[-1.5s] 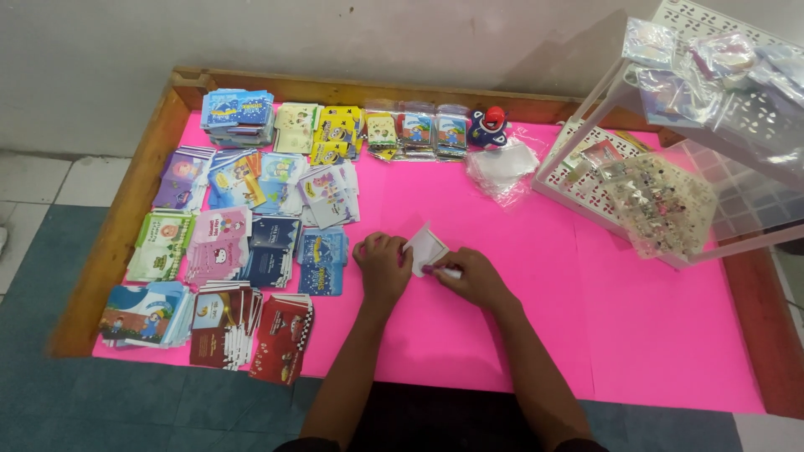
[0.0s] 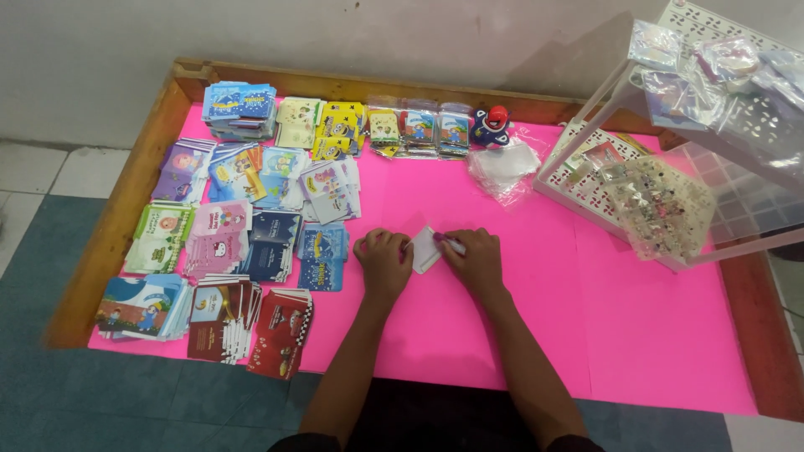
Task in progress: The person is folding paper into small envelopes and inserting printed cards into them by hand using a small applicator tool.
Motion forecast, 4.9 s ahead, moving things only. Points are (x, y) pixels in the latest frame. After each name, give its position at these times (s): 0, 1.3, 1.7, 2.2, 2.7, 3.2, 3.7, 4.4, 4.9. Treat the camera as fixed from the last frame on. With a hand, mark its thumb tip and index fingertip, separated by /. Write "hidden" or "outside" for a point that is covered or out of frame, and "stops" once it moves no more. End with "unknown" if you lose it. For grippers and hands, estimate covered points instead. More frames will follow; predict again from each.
cream printed paper envelope: (425, 250) (424, 245) (423, 248) (427, 248) (428, 244) (430, 246) (427, 246) (433, 248) (418, 235)
purple and white glue stick: (450, 244) (450, 256) (453, 253) (535, 223) (530, 225) stops
left hand: (409, 245)/(409, 243) (409, 245)/(406, 241) (410, 243)/(406, 240) (430, 252)/(422, 237) (425, 259)/(427, 251) (424, 259)/(427, 253) (421, 256)/(425, 250) (425, 261)/(431, 258) (422, 240)/(423, 256)
right hand: (441, 245)/(444, 236) (442, 258)/(445, 254) (448, 257)/(444, 247) (520, 225)/(531, 216) (514, 228)/(526, 217) (445, 245)/(441, 228) (442, 258)/(433, 235) (439, 259)/(433, 237) (416, 267)/(419, 251)

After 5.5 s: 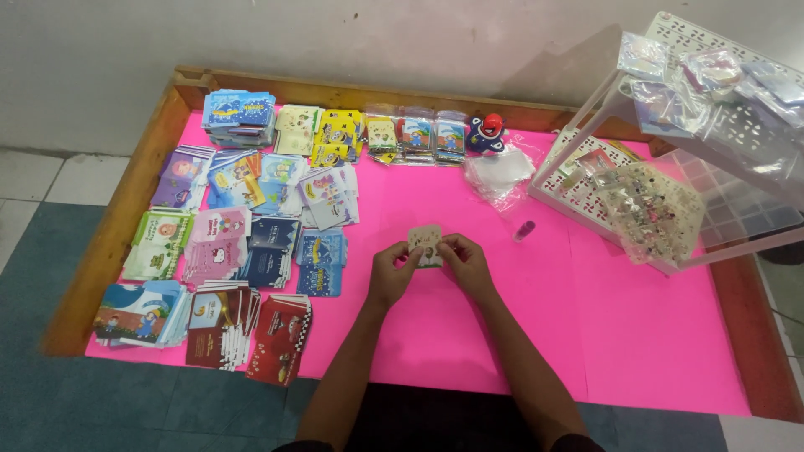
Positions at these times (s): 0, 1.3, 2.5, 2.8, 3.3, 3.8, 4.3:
cream printed paper envelope: (426, 246) (424, 246) (426, 247) (426, 247) (430, 254) (430, 251) (431, 269)
clear plastic sleeve: hidden hidden (489, 179) (495, 167) (443, 213) (430, 234) (424, 239)
left hand: (422, 252)/(418, 261) (419, 251)/(413, 263) (423, 251)/(418, 262) (424, 253)/(418, 262) (427, 253)/(429, 254) (427, 255)/(427, 257) (411, 247)/(404, 222)
right hand: (439, 248)/(435, 250) (483, 192)/(484, 192) (475, 182)/(483, 185) (502, 146)/(508, 152) (456, 206)/(461, 211) (437, 251)/(443, 236) (439, 270)/(443, 269)

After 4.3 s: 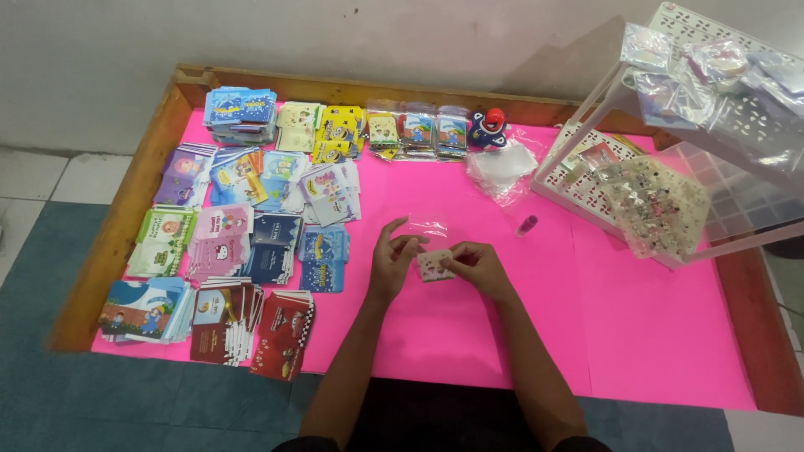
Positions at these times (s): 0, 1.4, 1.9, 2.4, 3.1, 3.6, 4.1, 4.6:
cream printed paper envelope: (435, 265) (458, 226) (446, 227) (440, 232) (423, 260) (429, 242) (429, 155) (418, 132)
clear plastic sleeve: (427, 235) (427, 257) (425, 261) (426, 258) (424, 255) (430, 236) (430, 149) (419, 127)
left hand: (414, 243)/(407, 218) (422, 246)/(421, 242) (422, 246)/(422, 241) (421, 246)/(423, 242) (419, 240)/(420, 236) (416, 241)/(416, 236) (404, 233)/(407, 227) (406, 234)/(411, 231)
right hand: (442, 265)/(447, 264) (465, 225)/(473, 233) (456, 227)/(462, 234) (446, 232)/(453, 239) (430, 251)/(432, 238) (447, 239)/(459, 208) (439, 166)/(437, 158) (416, 162)/(424, 142)

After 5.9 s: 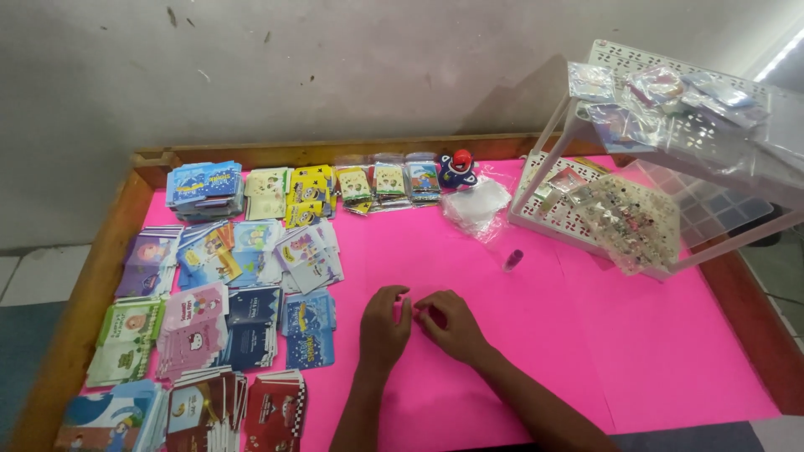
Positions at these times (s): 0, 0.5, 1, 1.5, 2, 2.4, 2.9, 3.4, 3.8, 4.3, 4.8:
cream printed paper envelope: (266, 193) (266, 193) (266, 193) (271, 187) (268, 170) (412, 295) (417, 286) stops
left hand: (405, 299)/(407, 291) (221, 275)/(198, 271) (258, 240)/(238, 230) (288, 219)/(285, 213) (267, 193)/(267, 191) (392, 269)/(399, 274) (427, 310)/(419, 294) (421, 313)/(416, 307) (417, 310)/(410, 303) (401, 315)/(402, 309) (432, 322)/(431, 319)
right hand: (421, 315)/(416, 308) (416, 313)/(412, 305) (417, 314)/(411, 307) (419, 313)/(413, 306) (421, 315)/(416, 308) (455, 294)/(456, 255) (437, 301)/(435, 292) (428, 314)/(426, 309) (426, 310)/(426, 308) (431, 312)/(426, 308) (442, 303)/(442, 300)

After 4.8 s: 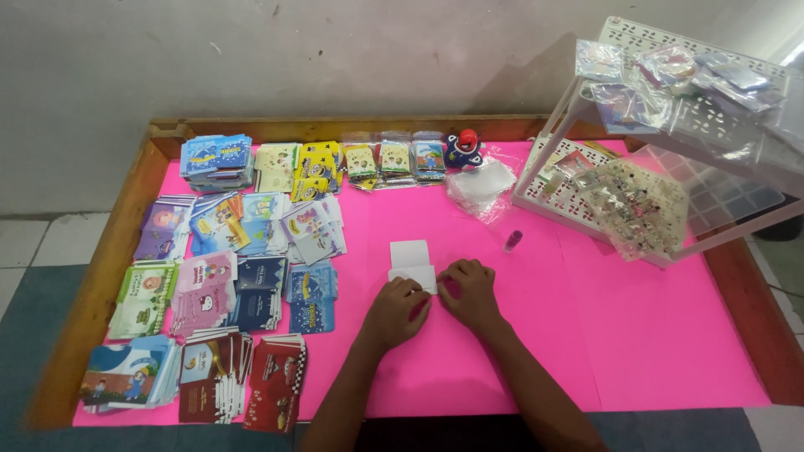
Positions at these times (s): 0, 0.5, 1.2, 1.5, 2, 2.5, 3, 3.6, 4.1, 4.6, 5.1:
purple and white glue stick: (513, 240) (513, 240) (513, 240) (513, 240) (513, 240) (513, 240) (513, 240) (436, 289) (425, 298) (435, 286) (429, 299)
cream printed paper envelope: (411, 267) (410, 267) (409, 266) (408, 267) (407, 266) (407, 283) stops
left hand: (428, 303)/(427, 300) (426, 299)/(426, 298) (423, 296)/(424, 296) (421, 295)/(422, 296) (402, 291)/(399, 286) (400, 284)/(395, 268) (398, 283)/(395, 274) (391, 282)/(395, 274) stops
right hand: (440, 285)/(440, 281) (433, 289)/(432, 279) (433, 290)/(432, 283) (430, 292)/(430, 275) (431, 293)/(429, 270) (433, 296)/(426, 280) (501, 244)/(538, 232) (427, 292)/(427, 275) (412, 302)/(413, 288) (424, 291)/(427, 276) (417, 304)/(416, 290)

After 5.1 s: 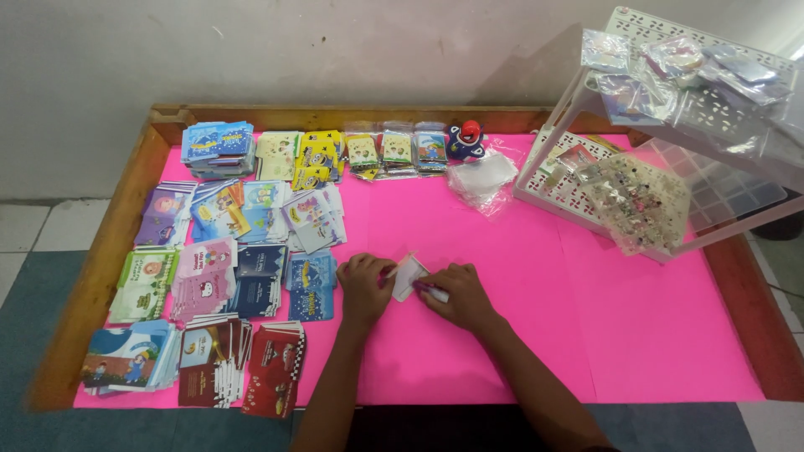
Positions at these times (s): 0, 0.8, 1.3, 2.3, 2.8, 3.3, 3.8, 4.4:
purple and white glue stick: (432, 291) (426, 267) (429, 290) (436, 276) (435, 287) (422, 298) (518, 234) (517, 243)
left hand: (394, 273)/(395, 267) (393, 270)/(390, 262) (392, 269)/(390, 262) (393, 267)/(391, 261) (393, 268)/(391, 261) (393, 268)/(391, 261) (410, 276)/(403, 259) (411, 282)/(413, 277)
right hand: (421, 296)/(419, 282) (416, 270)/(417, 257) (418, 293)/(416, 281) (426, 279)/(428, 267) (424, 291)/(425, 278) (410, 302)/(408, 292) (508, 241)/(516, 231) (504, 249)/(515, 235)

